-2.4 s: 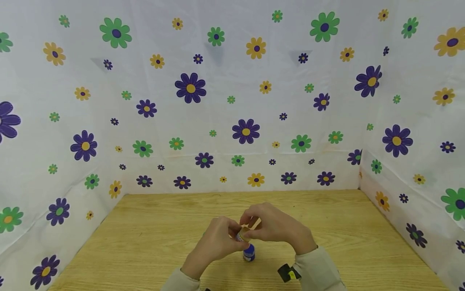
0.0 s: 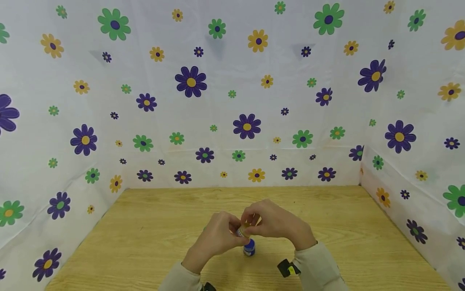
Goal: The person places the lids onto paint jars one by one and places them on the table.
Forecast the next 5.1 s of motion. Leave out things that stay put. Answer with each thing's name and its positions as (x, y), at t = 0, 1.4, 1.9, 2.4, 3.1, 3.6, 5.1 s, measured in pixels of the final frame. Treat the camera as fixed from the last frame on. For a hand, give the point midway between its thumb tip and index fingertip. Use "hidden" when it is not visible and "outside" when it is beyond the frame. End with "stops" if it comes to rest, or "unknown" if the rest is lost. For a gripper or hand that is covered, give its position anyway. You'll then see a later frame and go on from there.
yellow paint jar: (240, 232) (241, 231) (241, 231) (240, 232) (241, 231) (240, 231) (229, 232)
yellow jar lid: (245, 229) (245, 228) (246, 228) (244, 229) (246, 228) (244, 228) (232, 231)
left hand: (241, 232) (241, 230) (240, 231) (241, 231) (240, 230) (241, 231) (226, 233)
right hand: (235, 224) (235, 222) (235, 226) (235, 225) (234, 225) (235, 224) (235, 210)

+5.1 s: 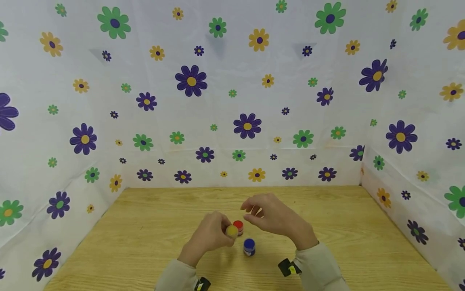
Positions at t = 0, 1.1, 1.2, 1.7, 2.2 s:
yellow paint jar: (230, 232) (228, 245) stops
yellow jar lid: (232, 231) (229, 241) stops
left hand: (227, 233) (223, 240) stops

